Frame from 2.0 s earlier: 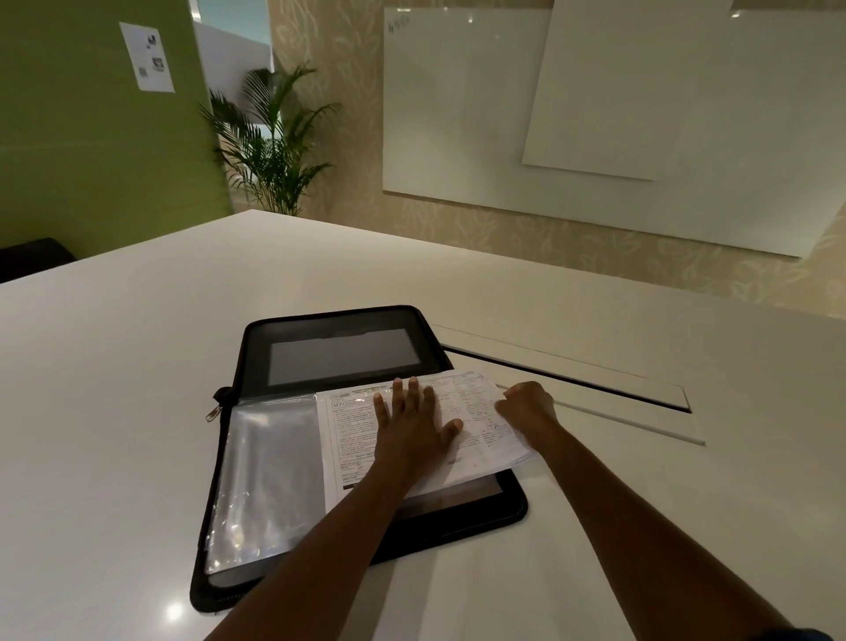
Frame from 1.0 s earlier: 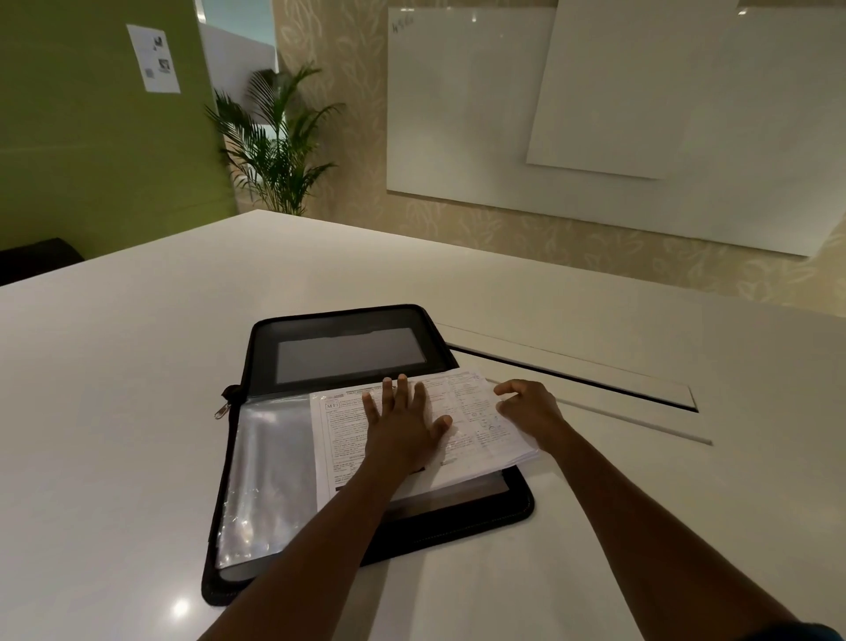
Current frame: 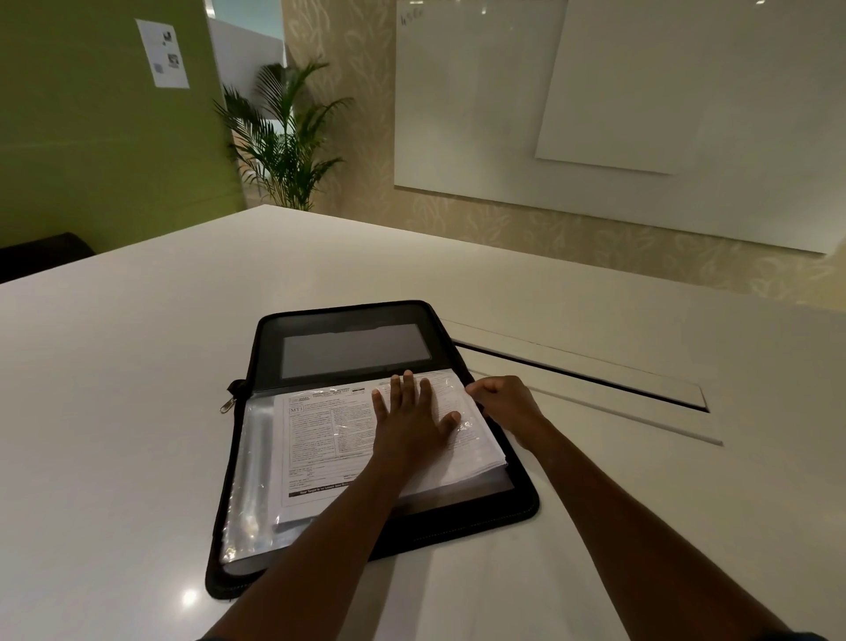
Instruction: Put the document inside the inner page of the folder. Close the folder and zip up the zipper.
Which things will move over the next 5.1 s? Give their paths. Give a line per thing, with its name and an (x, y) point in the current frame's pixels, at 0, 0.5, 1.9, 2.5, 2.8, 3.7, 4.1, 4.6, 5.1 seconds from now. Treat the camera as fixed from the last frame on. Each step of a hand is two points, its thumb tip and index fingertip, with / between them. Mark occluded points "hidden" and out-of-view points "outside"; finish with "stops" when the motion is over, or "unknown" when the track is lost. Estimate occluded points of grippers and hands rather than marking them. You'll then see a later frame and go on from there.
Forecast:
printed paper document: (383, 443) (371, 445) (366, 441) (359, 446) (353, 446) (353, 443) (357, 438) (373, 434) (391, 440)
maroon and black zippered folder: (366, 423) (367, 424) (362, 416) (347, 418) (344, 416) (345, 409) (338, 394) (347, 387) (363, 394)
left hand: (453, 411)/(421, 375) (454, 413)/(422, 376) (365, 400)/(360, 373) (292, 387)/(278, 376) (275, 378)/(255, 359) (267, 370)/(243, 371) (258, 366)/(233, 363) (261, 379)/(232, 377) (284, 408)/(263, 397)
right hand: (470, 387)/(466, 397) (466, 370)/(463, 401) (486, 419)/(476, 413) (486, 452)/(479, 451) (480, 479)/(484, 475) (468, 472)/(490, 468) (476, 444)/(501, 429) (472, 445)/(492, 434) (472, 452)/(489, 440)

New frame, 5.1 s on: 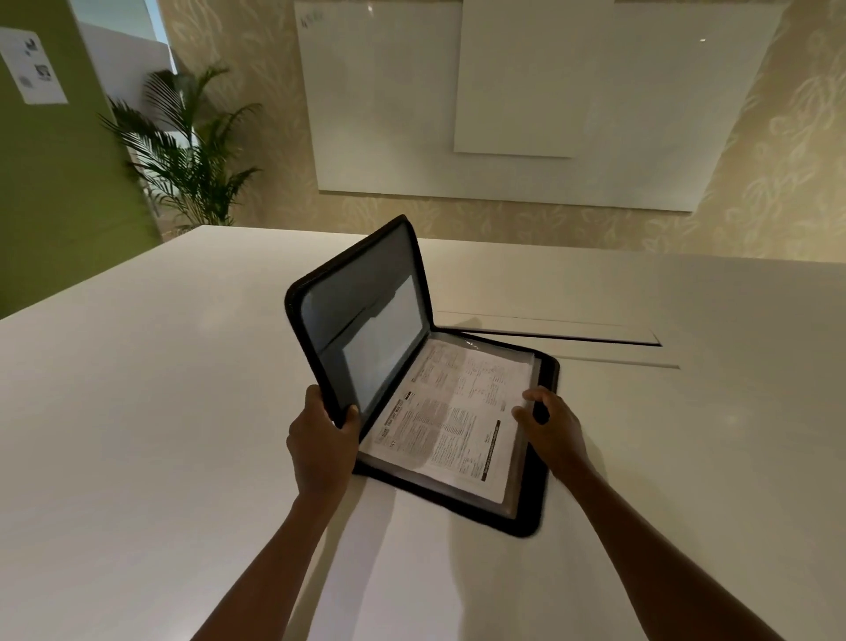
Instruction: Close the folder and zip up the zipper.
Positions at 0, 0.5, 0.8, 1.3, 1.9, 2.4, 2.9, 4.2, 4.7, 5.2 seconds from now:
printed paper document: (453, 415) (497, 427) (531, 467) hidden hidden hidden hidden hidden hidden hidden
maroon and black zippered folder: (416, 383) (481, 396) (510, 396) (519, 415) (508, 421) (511, 420) (506, 420) (504, 423) (509, 425) (514, 424)
left hand: (356, 408)/(337, 402) (422, 447)/(425, 415) (454, 468)/(466, 447) (485, 502)/(474, 483) (459, 507)/(446, 478) (421, 514)/(423, 476) (390, 511)/(406, 488) (383, 503)/(400, 502) stops
right hand: (516, 410)/(525, 398) (542, 406)/(537, 405) (581, 400)/(559, 417) (595, 427)/(582, 413) (584, 471)/(589, 442) (471, 486)/(469, 449) (417, 531)/(414, 514) (452, 520)/(446, 525) (512, 529)/(509, 533) (573, 532)/(570, 540)

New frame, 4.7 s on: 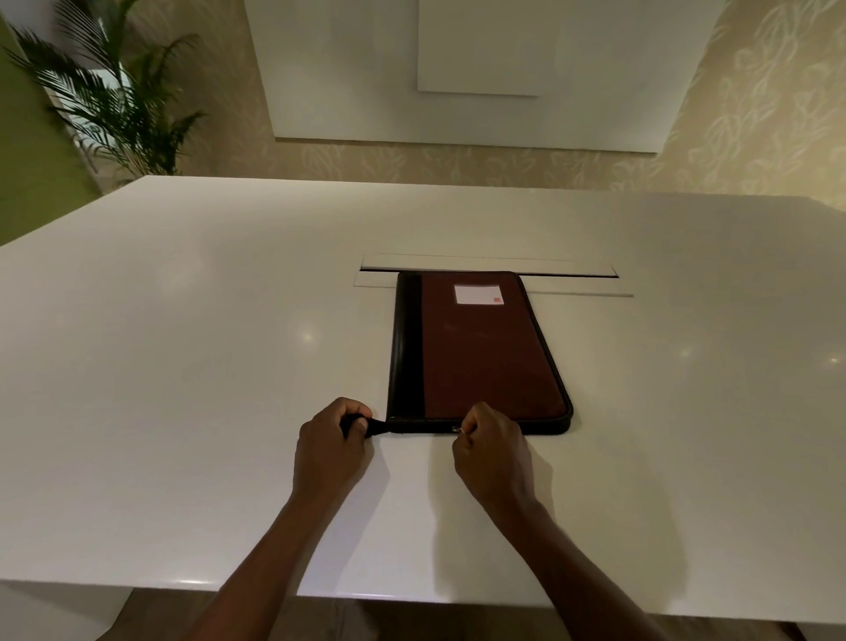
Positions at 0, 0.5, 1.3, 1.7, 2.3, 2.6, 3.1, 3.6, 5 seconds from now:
left hand: (355, 426)/(371, 422) (360, 426)/(373, 424) (362, 414)/(372, 416) (408, 370)/(393, 355) (422, 336)/(393, 314) (425, 328)/(396, 304) (431, 310)/(410, 284) (440, 298)/(422, 275) (440, 299)/(420, 274)
right hand: (476, 440)/(473, 443) (530, 439)/(527, 444) (589, 419)/(582, 420) (575, 403)/(570, 401) (564, 376)/(562, 376) (554, 352)/(553, 355) (546, 325)/(542, 326) (537, 299)/(531, 299) (509, 270)/(518, 276)

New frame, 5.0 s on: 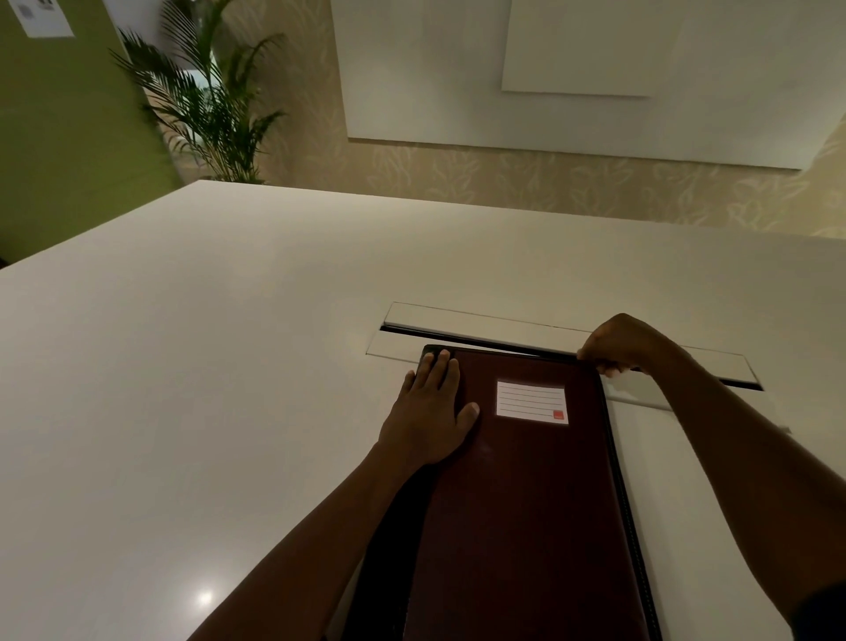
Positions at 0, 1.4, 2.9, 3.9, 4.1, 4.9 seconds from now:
maroon and black zippered folder: (509, 496) (509, 494) (507, 485) (503, 486) (507, 496) (505, 513)
left hand: (472, 402)/(451, 355) (472, 402)/(450, 356) (474, 403)/(455, 357) (473, 404)/(458, 357) (472, 404)/(455, 361) (488, 484)/(470, 427)
right hand: (584, 358)/(597, 370) (574, 343)/(573, 333) (505, 335)/(510, 319) (452, 337)/(447, 340) (486, 342)/(482, 350) (512, 455)/(533, 416)

